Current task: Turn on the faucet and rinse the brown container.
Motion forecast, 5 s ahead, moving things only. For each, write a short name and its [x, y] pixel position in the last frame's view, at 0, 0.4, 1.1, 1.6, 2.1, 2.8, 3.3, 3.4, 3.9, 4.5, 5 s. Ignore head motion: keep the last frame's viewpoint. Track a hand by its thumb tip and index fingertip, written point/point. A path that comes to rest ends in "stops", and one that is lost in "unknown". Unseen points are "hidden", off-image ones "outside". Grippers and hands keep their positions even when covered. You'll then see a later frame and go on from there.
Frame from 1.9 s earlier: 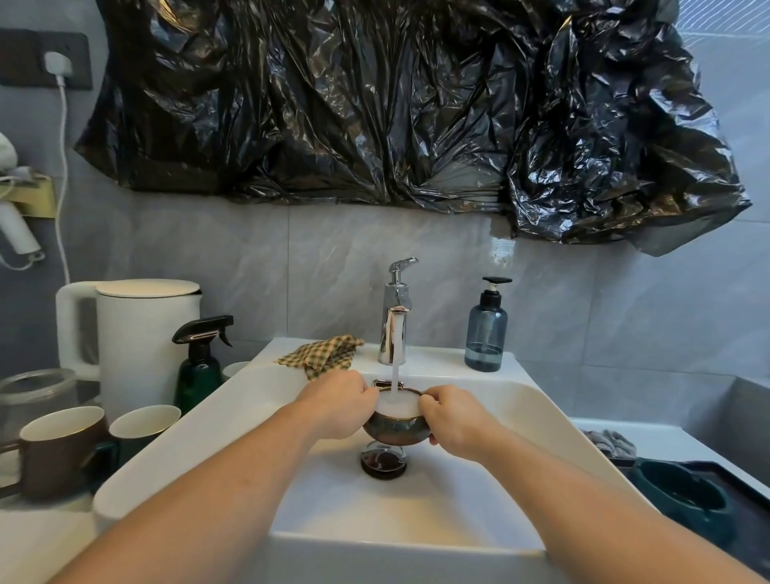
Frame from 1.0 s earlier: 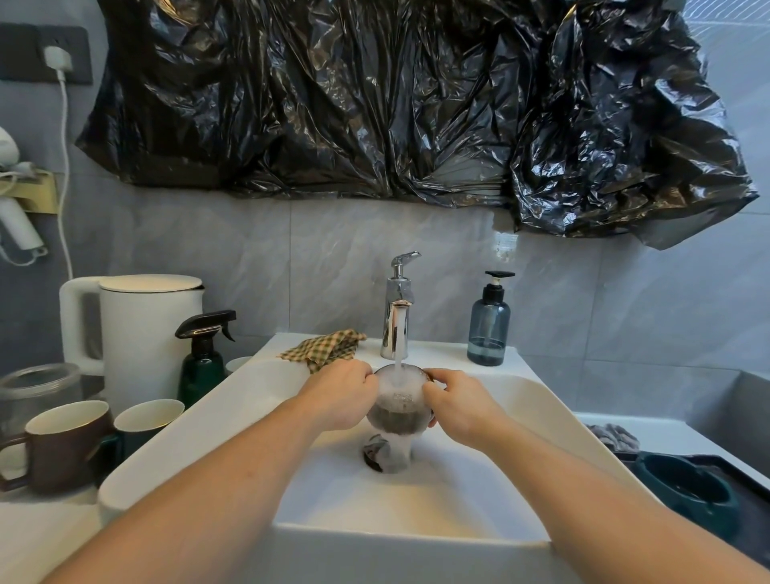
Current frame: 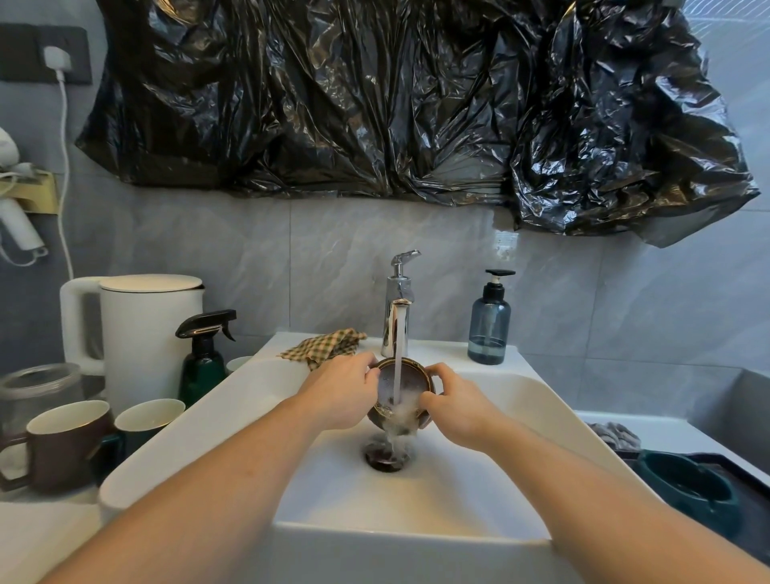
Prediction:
left hand: [374, 362]/[377, 369] [368, 367]/[364, 392] [361, 381]/[360, 405] [360, 377]/[356, 400] [349, 388]/[357, 386] [358, 381]/[355, 403] [360, 382]/[360, 405] [362, 379]/[359, 403] [357, 378]/[354, 401] [365, 381]/[358, 399] [373, 381]/[369, 385]
right hand: [425, 392]/[419, 371] [423, 393]/[415, 388] [427, 385]/[416, 384] [427, 384]/[417, 381] [428, 379]/[418, 374] [428, 380]/[413, 365] [427, 377]/[416, 364] [427, 380]/[414, 371] [430, 381]/[414, 376] [426, 379]/[412, 363] [423, 381]/[411, 358]

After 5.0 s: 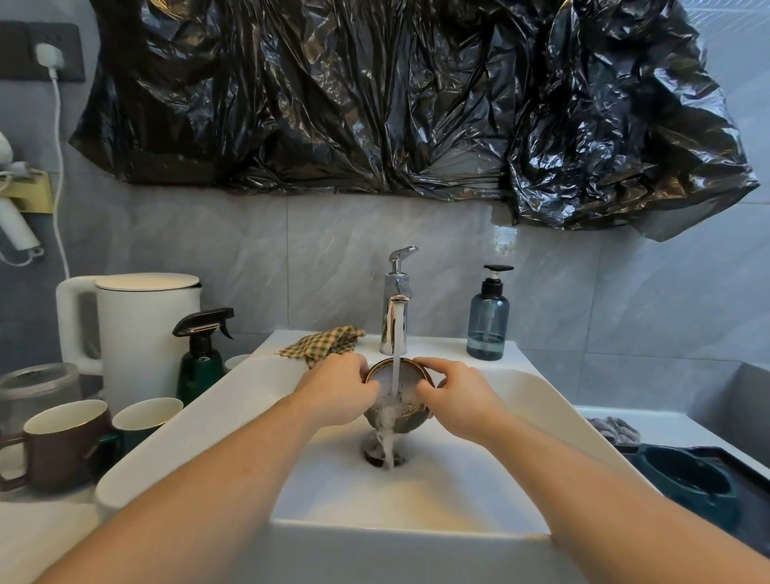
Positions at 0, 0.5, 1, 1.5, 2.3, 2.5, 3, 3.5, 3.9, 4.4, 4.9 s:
left hand: [372, 378]/[367, 381] [371, 374]/[367, 375] [379, 369]/[371, 371] [384, 375]/[365, 398] [369, 359]/[360, 389] [357, 361]/[354, 387] [362, 364]/[363, 393] [367, 361]/[358, 386] [367, 364]/[362, 390] [366, 366]/[368, 393] [368, 365]/[371, 388]
right hand: [422, 377]/[409, 354] [416, 385]/[410, 360] [415, 392]/[408, 374] [425, 391]/[414, 382] [426, 385]/[409, 397] [424, 378]/[410, 385] [424, 368]/[413, 372] [425, 364]/[414, 367] [423, 361]/[415, 363] [424, 359]/[416, 359] [421, 357]/[416, 354]

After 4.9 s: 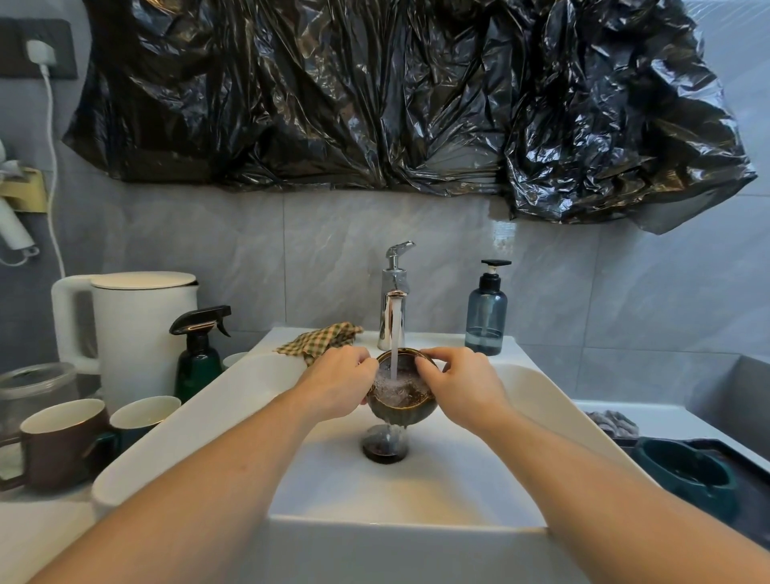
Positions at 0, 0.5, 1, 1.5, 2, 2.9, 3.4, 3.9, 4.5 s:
small brown ceramic bowl: [402, 387] [395, 390] [399, 398] [399, 401] [404, 404] [407, 399] [404, 400] [401, 403] [392, 413]
left hand: [366, 361]/[369, 384] [370, 354]/[366, 375] [378, 357]/[362, 378] [374, 361]/[356, 383] [381, 365]/[360, 388] [388, 367]/[363, 394] [373, 378]/[356, 402] [376, 383]/[361, 409] [370, 386]/[350, 407]
right hand: [419, 352]/[414, 350] [414, 363]/[411, 360] [416, 377]/[410, 384] [419, 377]/[414, 402] [426, 383]/[416, 401] [440, 388]/[430, 409] [429, 371]/[429, 395] [421, 369]/[419, 391] [409, 393]/[412, 386]

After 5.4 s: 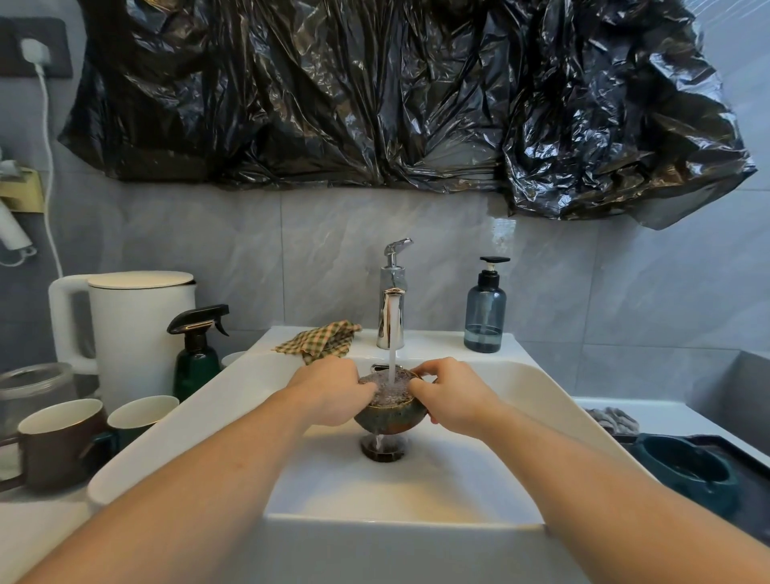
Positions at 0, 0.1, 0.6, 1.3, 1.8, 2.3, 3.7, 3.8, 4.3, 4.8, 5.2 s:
small brown ceramic bowl: [391, 402] [391, 402] [394, 398] [392, 396] [384, 397] [397, 409] [390, 386] [392, 385] [401, 386] [393, 382] [389, 384]
left hand: [368, 380]/[347, 403] [370, 377]/[346, 402] [372, 373]/[350, 397] [368, 382]/[345, 401] [369, 369]/[352, 386] [389, 376]/[372, 381] [378, 353]/[367, 375] [376, 360]/[370, 377] [379, 355]/[376, 364] [361, 356]/[360, 379] [352, 362]/[358, 379]
right hand: [413, 375]/[408, 373] [415, 374]/[407, 376] [415, 371]/[411, 369] [411, 364]/[403, 354] [402, 394]/[403, 369] [404, 395]/[402, 390] [405, 381]/[401, 374] [411, 376]/[406, 367] [421, 369]/[421, 363] [407, 361]/[405, 355] [402, 365]/[399, 358]

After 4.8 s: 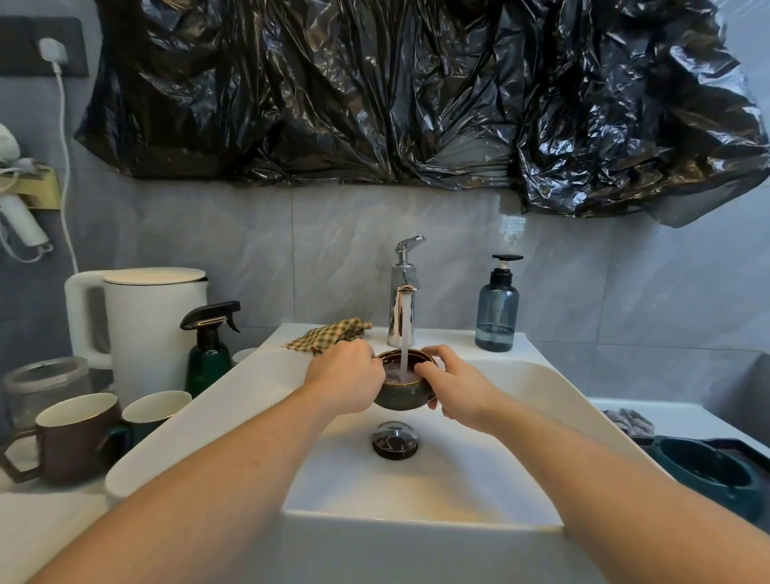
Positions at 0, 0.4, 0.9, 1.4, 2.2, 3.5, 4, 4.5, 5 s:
left hand: [372, 353]/[371, 377] [363, 359]/[369, 377] [361, 376]/[371, 387] [361, 374]/[369, 390] [371, 364]/[368, 386] [381, 372]/[382, 372] [384, 370]/[377, 378] [378, 362]/[368, 371] [376, 367]/[365, 378]
right hand: [419, 359]/[417, 353] [414, 363]/[411, 356] [414, 354]/[412, 355] [415, 355]/[407, 364] [420, 380]/[410, 389] [426, 362]/[424, 355] [421, 361]/[414, 357] [416, 369]/[412, 377] [414, 372]/[421, 406]

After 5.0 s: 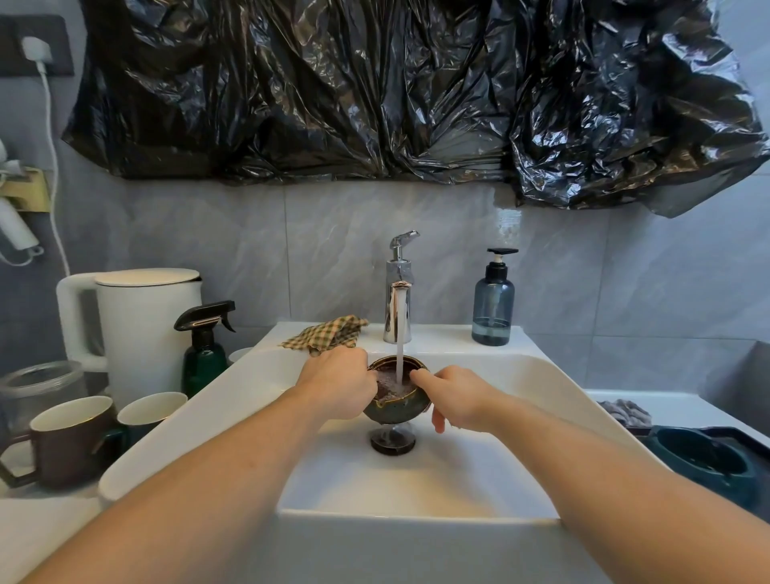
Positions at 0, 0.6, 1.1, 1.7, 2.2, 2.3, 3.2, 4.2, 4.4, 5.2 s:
left hand: [372, 364]/[361, 375] [376, 369]/[365, 391] [371, 371]/[359, 393] [374, 359]/[362, 389] [375, 361]/[362, 389] [376, 361]/[365, 390] [381, 370]/[376, 387] [394, 366]/[391, 363] [398, 378]/[392, 364] [395, 351]/[391, 357]
right hand: [411, 368]/[418, 401] [420, 363]/[425, 405] [421, 365]/[413, 382] [431, 364]/[420, 388] [430, 364]/[421, 385] [431, 364]/[423, 384] [424, 363]/[410, 375] [417, 374]/[419, 367] [416, 379]/[416, 364] [415, 378]/[411, 364]

